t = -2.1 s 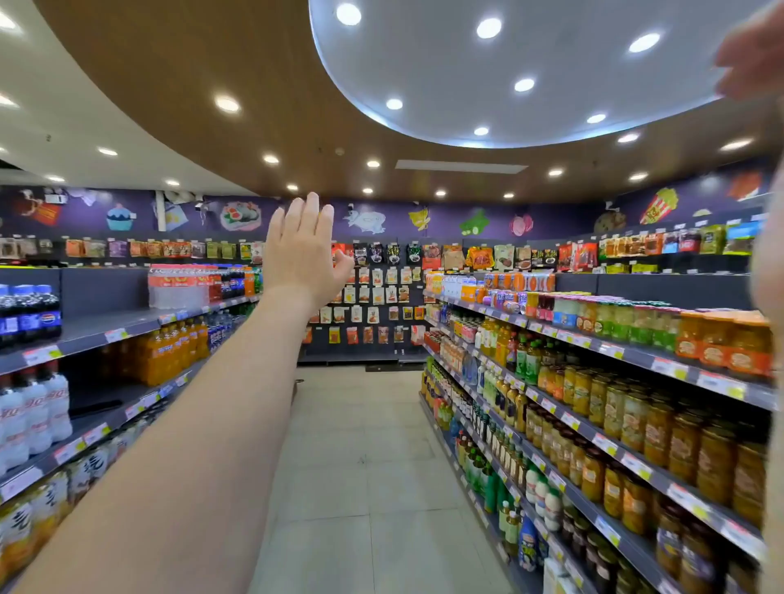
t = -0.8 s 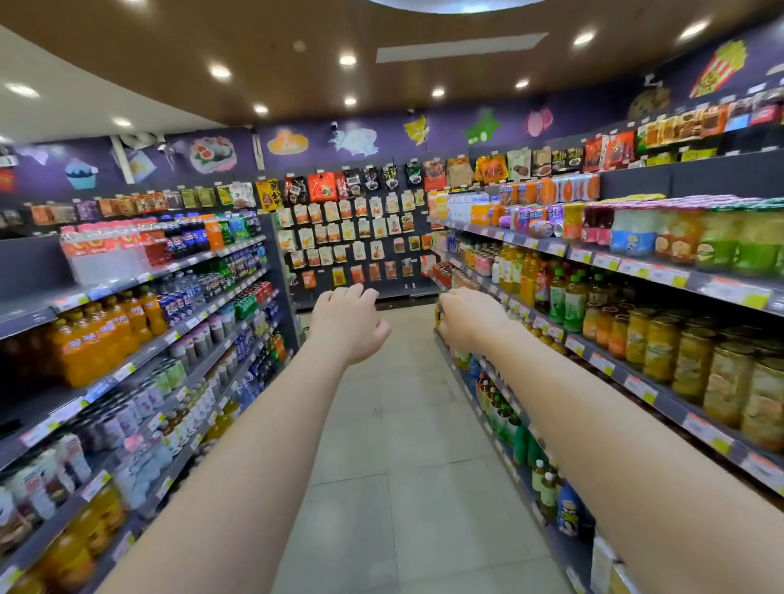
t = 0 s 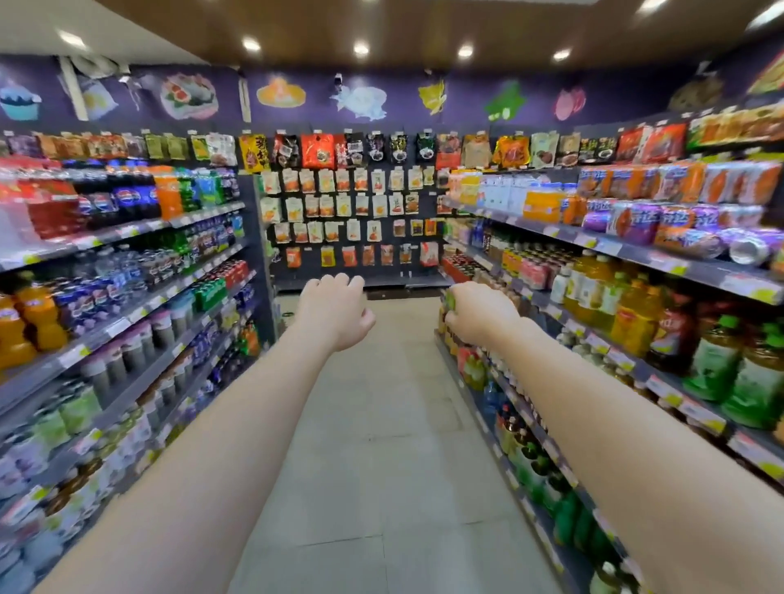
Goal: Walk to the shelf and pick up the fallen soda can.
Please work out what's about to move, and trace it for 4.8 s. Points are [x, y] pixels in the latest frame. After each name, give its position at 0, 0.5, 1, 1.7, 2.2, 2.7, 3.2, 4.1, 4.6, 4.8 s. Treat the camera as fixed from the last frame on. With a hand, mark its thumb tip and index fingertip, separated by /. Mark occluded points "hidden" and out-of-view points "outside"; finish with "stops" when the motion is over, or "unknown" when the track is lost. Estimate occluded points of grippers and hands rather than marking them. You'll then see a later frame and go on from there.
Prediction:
left hand: [368, 307]/[354, 288] [419, 261]/[414, 252] [445, 239]/[443, 231] [494, 227]/[499, 218] [543, 230]/[550, 222] [570, 221]/[579, 211] [590, 214]/[602, 203] [613, 218]/[626, 203] [599, 223]/[614, 209] [600, 221]/[605, 213]
right hand: [451, 311]/[456, 302] [475, 260]/[480, 257] [490, 245]/[497, 240] [538, 233]/[554, 227] [591, 219]/[605, 217] [597, 220]/[618, 212] [613, 211]/[631, 201] [625, 228]/[650, 221] [618, 226]/[649, 219] [618, 226]/[648, 220]

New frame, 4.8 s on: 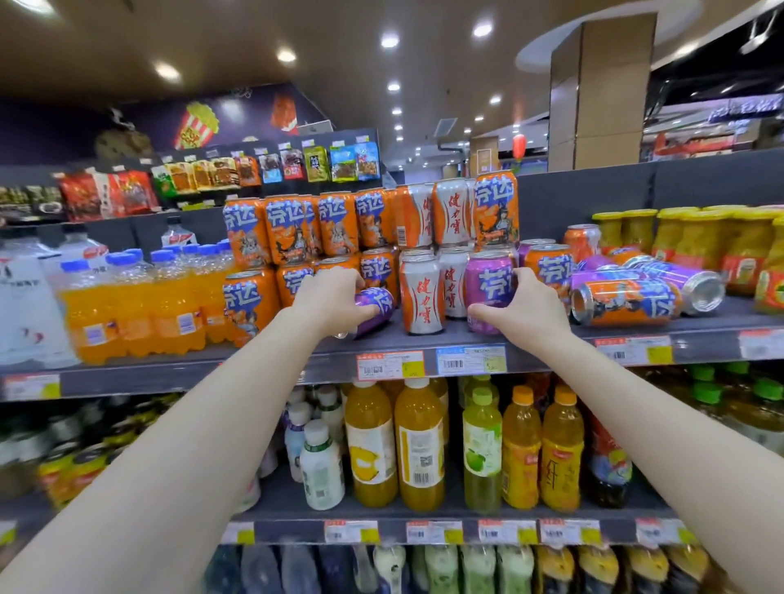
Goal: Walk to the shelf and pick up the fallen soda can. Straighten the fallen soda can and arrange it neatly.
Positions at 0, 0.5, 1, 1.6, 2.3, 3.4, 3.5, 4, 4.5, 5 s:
purple Fanta can: [369, 309] [369, 309] [369, 309] [369, 309] [369, 309] [374, 304] [372, 305] [361, 292] [373, 297] [364, 294]
orange Fanta can: [625, 301] [625, 301] [625, 301] [617, 296] [624, 297] [592, 285] [589, 284] [579, 283] [578, 283] [631, 272]
purple Fanta can: [684, 287] [684, 287] [684, 287] [684, 287] [684, 287] [684, 287] [684, 287] [684, 287] [684, 287] [665, 282]
left hand: [379, 304]/[360, 285] [386, 317]/[348, 312] [386, 314]/[345, 303] [420, 260]/[398, 238] [539, 286]/[528, 262] [380, 304]/[343, 287] [383, 313]/[341, 292] [374, 304]/[341, 294] [389, 299]/[353, 285] [404, 281]/[333, 253]
right hand: [467, 306]/[503, 278] [463, 307]/[498, 278] [467, 310]/[503, 281] [615, 297]/[648, 270] [608, 316]/[658, 281] [582, 289]/[607, 245] [580, 289]/[609, 251] [573, 288]/[606, 255] [578, 290]/[607, 258] [662, 281]/[680, 264]

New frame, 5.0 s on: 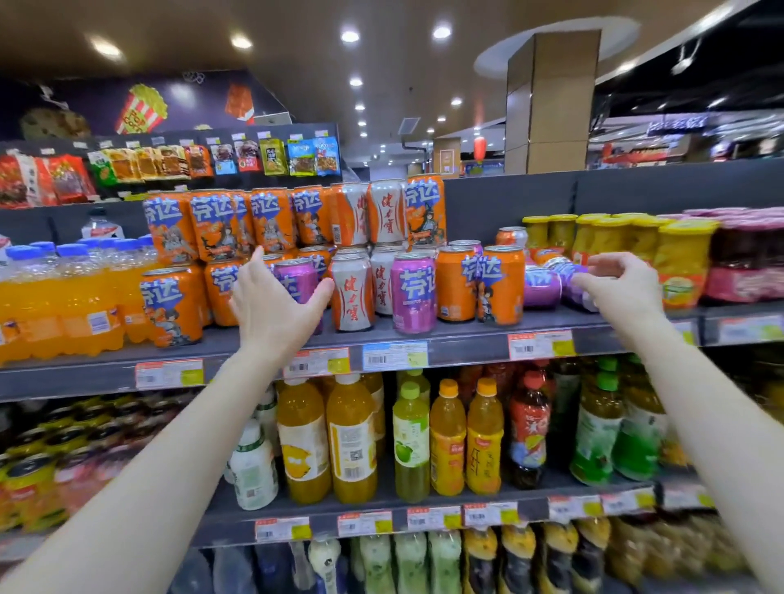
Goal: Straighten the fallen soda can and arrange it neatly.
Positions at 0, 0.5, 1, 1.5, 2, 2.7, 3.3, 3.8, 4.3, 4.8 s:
purple Fanta can: [573, 282] [587, 278] [572, 280] [586, 277] [592, 273] stops
white and orange Jianlibao can: hidden hidden hidden hidden hidden [487, 259] [487, 259] [487, 259] [493, 250] [490, 238]
left hand: [329, 279]/[259, 250] [520, 279]/[496, 246] [564, 283]/[550, 257] [566, 249]/[555, 227] [565, 258]/[557, 234] [526, 211]/[511, 200] [506, 207]/[494, 202] [497, 213]/[487, 200] [503, 212]/[489, 200] [494, 215]/[479, 201]
right hand: [566, 281]/[583, 265] [567, 298]/[600, 269] [556, 290]/[603, 273] [562, 275]/[594, 282] [568, 281]/[603, 253] [550, 214]/[545, 206] [495, 238]/[498, 237] [472, 254]/[473, 248] [472, 268]/[473, 265] [483, 257]/[476, 241]

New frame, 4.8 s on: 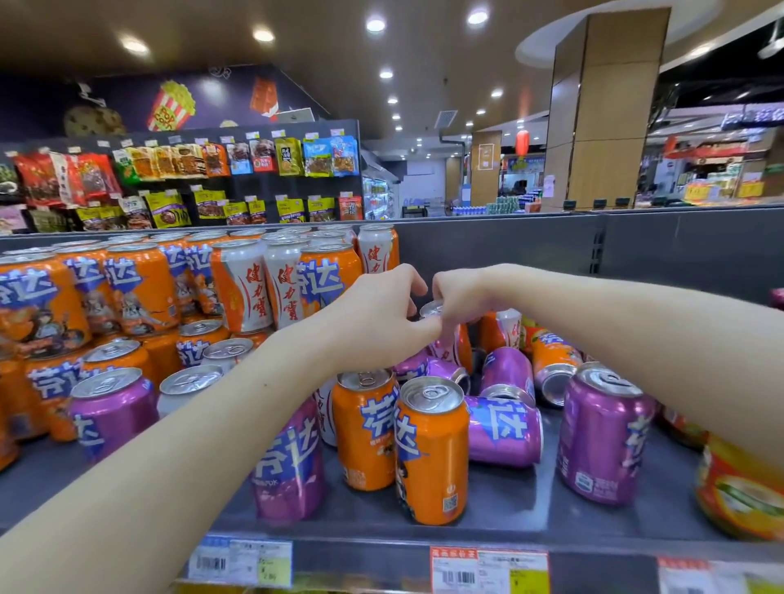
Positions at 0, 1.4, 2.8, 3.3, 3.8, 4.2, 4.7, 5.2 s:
white and orange Jianlibao can: [446, 334] [498, 334] stops
orange Fanta can: [556, 365] [550, 372] [585, 411] stops
purple Fanta can: [507, 375] [507, 375] [507, 375] [500, 372] [509, 376] [521, 386] [538, 399] [538, 399]
purple Fanta can: [503, 431] [503, 431] [503, 431] [503, 431] [503, 431] [503, 431] [503, 431] [492, 442]
left hand: [440, 312]/[427, 280] [500, 343]/[492, 327] [485, 347]/[478, 326] [488, 342]/[483, 329] [479, 338]/[473, 320] [486, 343]/[483, 315] [490, 343]/[486, 328] [491, 370]/[492, 350]
right hand: [441, 353]/[440, 319] [540, 378]/[565, 357] [485, 361]/[515, 353] [468, 368]/[494, 352] [482, 371]/[501, 337] [511, 386]/[510, 340] [503, 411]/[496, 361] [492, 507]/[514, 411]

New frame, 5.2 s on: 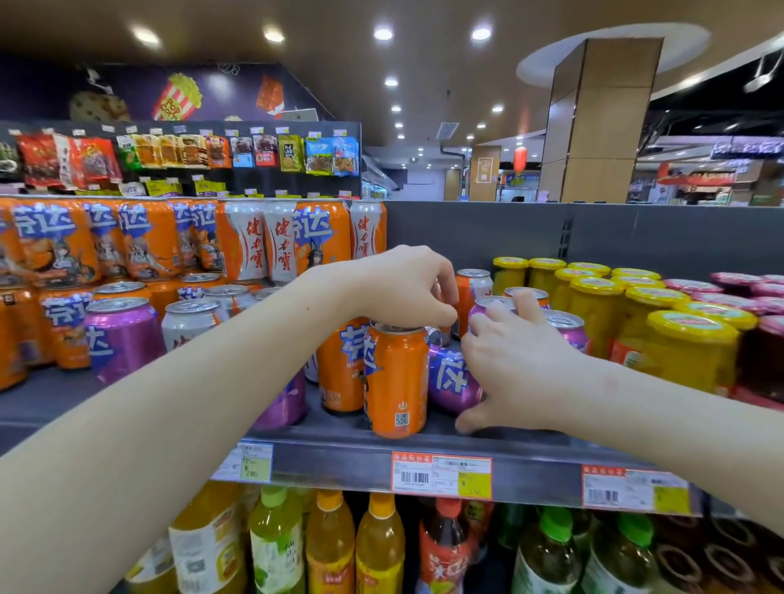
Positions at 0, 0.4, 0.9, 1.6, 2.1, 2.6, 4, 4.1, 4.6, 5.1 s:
purple Fanta can: [454, 380] [459, 359] [447, 355] stops
purple Fanta can: hidden hidden hidden hidden [419, 293] [428, 278] [475, 231] [478, 243] [507, 307] [490, 367]
left hand: [455, 309]/[458, 297] [454, 314]/[467, 301] [462, 324]/[452, 294] [405, 262]/[414, 247] [402, 261]/[412, 246] [402, 265]/[401, 241] [495, 225]/[470, 218] [501, 239]/[471, 213] [534, 324]/[497, 247] [453, 368]/[442, 302]
right hand: [448, 421]/[474, 351] [455, 367]/[474, 332] [465, 285]/[443, 281] [415, 327]/[441, 323] [412, 320]/[435, 317] [423, 277]/[425, 260] [453, 281]/[494, 217] [471, 262]/[498, 224] [496, 287]/[507, 267] [465, 347]/[488, 310]

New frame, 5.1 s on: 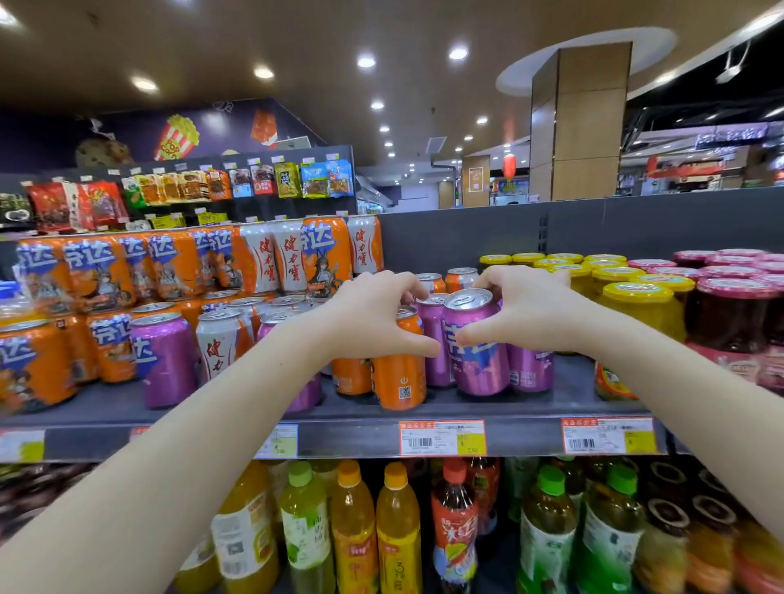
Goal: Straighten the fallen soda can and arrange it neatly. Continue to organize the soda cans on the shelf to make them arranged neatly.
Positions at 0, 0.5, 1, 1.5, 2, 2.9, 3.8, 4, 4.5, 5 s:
orange Fanta can: [399, 365] [399, 365] [394, 355] [394, 348] [334, 341] [363, 352] [314, 349] [334, 351] [395, 346] [410, 350]
purple Fanta can: [294, 365] [294, 365] [294, 365] [294, 365] [294, 365] [294, 365] [224, 329] [239, 337] [282, 358] [310, 356]
left hand: [443, 345]/[431, 293] [412, 345]/[398, 299] [309, 338]/[287, 303] [224, 322]/[218, 300] [173, 338]/[166, 306] [296, 344]/[292, 299] [229, 314]/[235, 267] [248, 325]/[256, 279] [294, 349]/[304, 303] [323, 350]/[335, 301]
right hand: [451, 327]/[470, 296] [460, 335]/[462, 295] [368, 358]/[405, 310] [352, 370]/[392, 296] [278, 357]/[321, 280] [313, 362]/[357, 293] [265, 363]/[308, 291] [287, 364]/[328, 293] [350, 357]/[393, 288] [367, 360]/[412, 299]

